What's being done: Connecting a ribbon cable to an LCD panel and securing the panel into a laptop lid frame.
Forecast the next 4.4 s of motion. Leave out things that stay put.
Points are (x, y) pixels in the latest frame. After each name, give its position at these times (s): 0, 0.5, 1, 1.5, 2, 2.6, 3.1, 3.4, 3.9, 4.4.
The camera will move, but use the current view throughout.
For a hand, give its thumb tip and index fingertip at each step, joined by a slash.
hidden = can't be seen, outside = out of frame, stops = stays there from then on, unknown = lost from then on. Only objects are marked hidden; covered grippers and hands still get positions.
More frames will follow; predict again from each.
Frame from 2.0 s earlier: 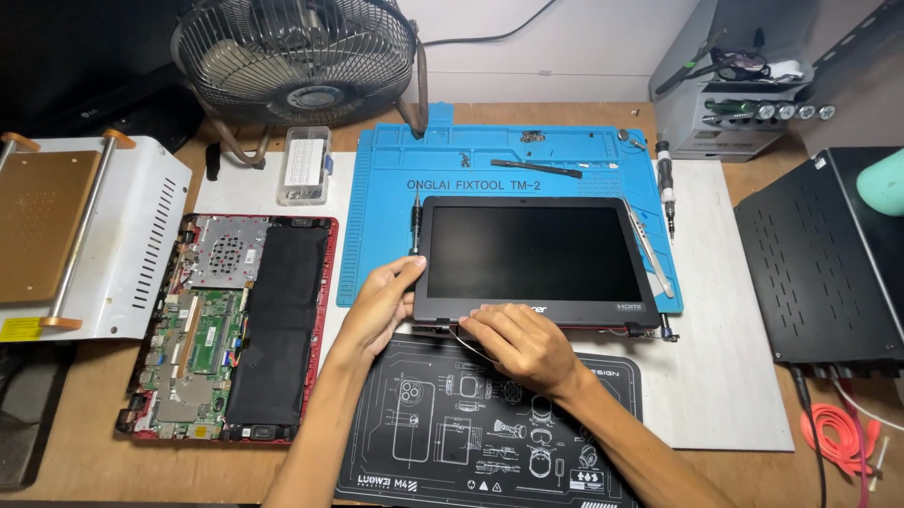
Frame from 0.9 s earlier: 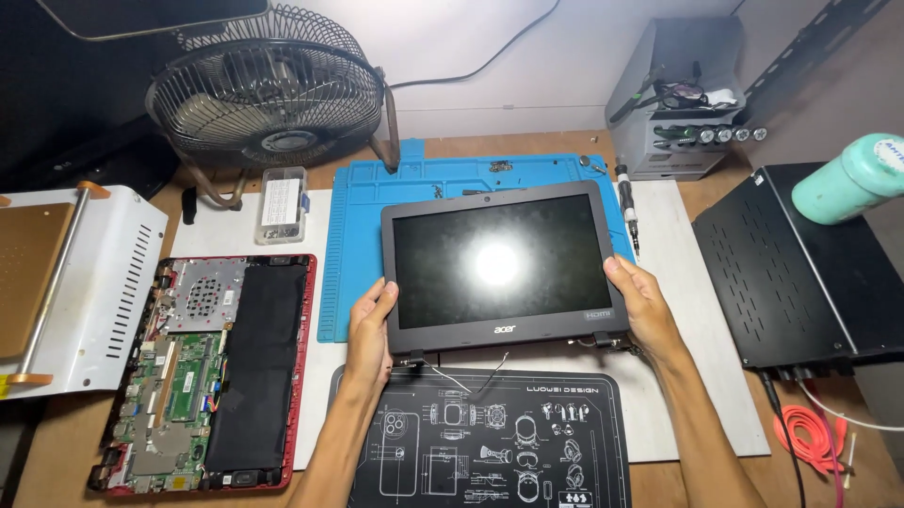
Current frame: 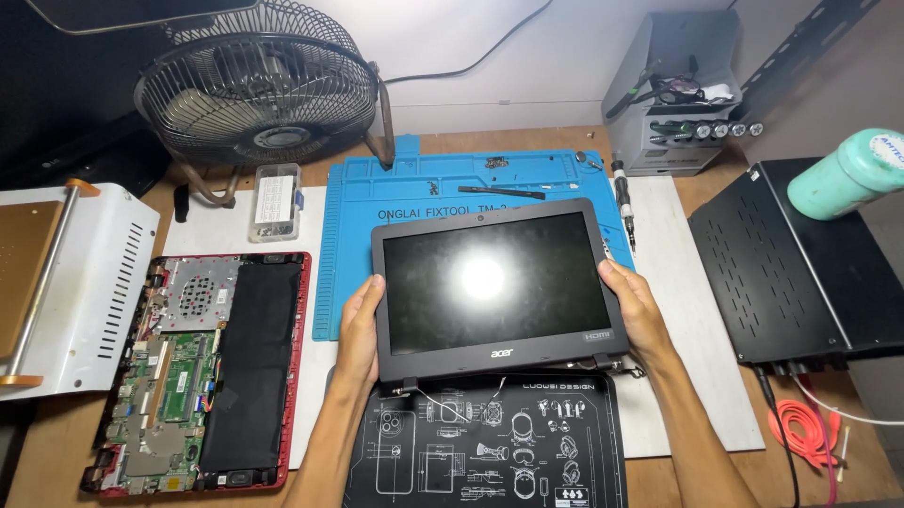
Acer laptop lid with LCD panel: (496, 289) (499, 300) (498, 313) (499, 330) (499, 341) (500, 352) (501, 359) (511, 320) (547, 264) (544, 272)
left hand: (368, 287)/(383, 278) (388, 282)/(402, 267) (376, 283)/(397, 274) (378, 280)/(399, 272) (382, 276)/(410, 276) (380, 287)/(398, 271) (385, 286)/(404, 279) (358, 293)/(374, 287) (423, 309)/(436, 292) (426, 312)/(442, 299)
right hand: (597, 259)/(574, 268) (600, 260)/(592, 291) (608, 258)/(595, 296) (604, 262)/(599, 301) (600, 258)/(591, 297) (596, 270)/(596, 308) (592, 269)/(591, 309) (609, 279)/(574, 286) (592, 310)/(584, 281) (592, 297)/(585, 261)

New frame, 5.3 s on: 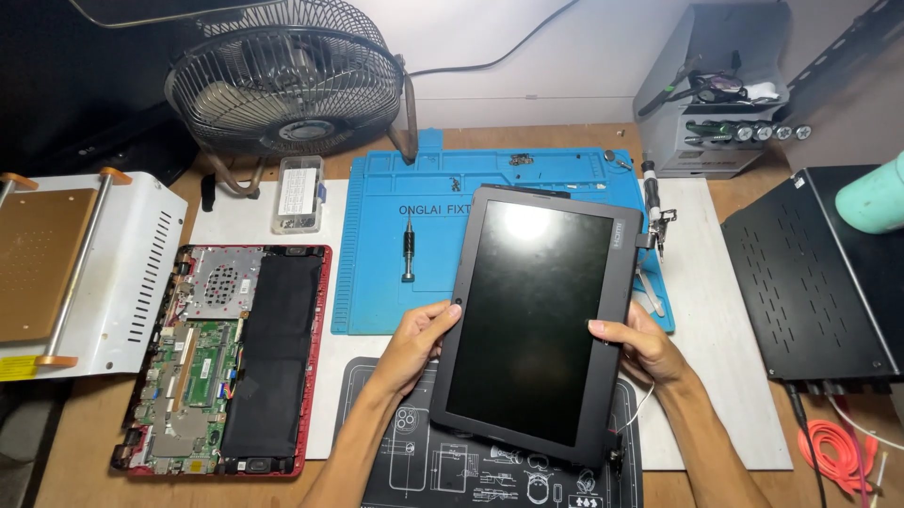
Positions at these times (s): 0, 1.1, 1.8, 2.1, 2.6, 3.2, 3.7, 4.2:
Acer laptop lid with LCD panel: (538, 322) (538, 370) (501, 301) (511, 317) (502, 325) (496, 323) (481, 344) (473, 337)
small black and silver precision screwdriver: (408, 246) (408, 246) (408, 246) (408, 246) hidden hidden (404, 240) (397, 191)
left hand: (461, 308)/(476, 319) (452, 301)/(473, 309) (406, 302)/(418, 293) (439, 346)/(423, 362) (438, 362)/(445, 385) (446, 375)/(431, 398) (432, 399)/(426, 415) (425, 391)/(422, 404)
right hand: (596, 324)/(579, 293) (598, 347)/(582, 321) (707, 265)/(646, 228) (635, 275)/(651, 236) (571, 277)/(562, 254) (421, 224)/(429, 239) (414, 228)/(405, 231) (408, 191)/(413, 180)

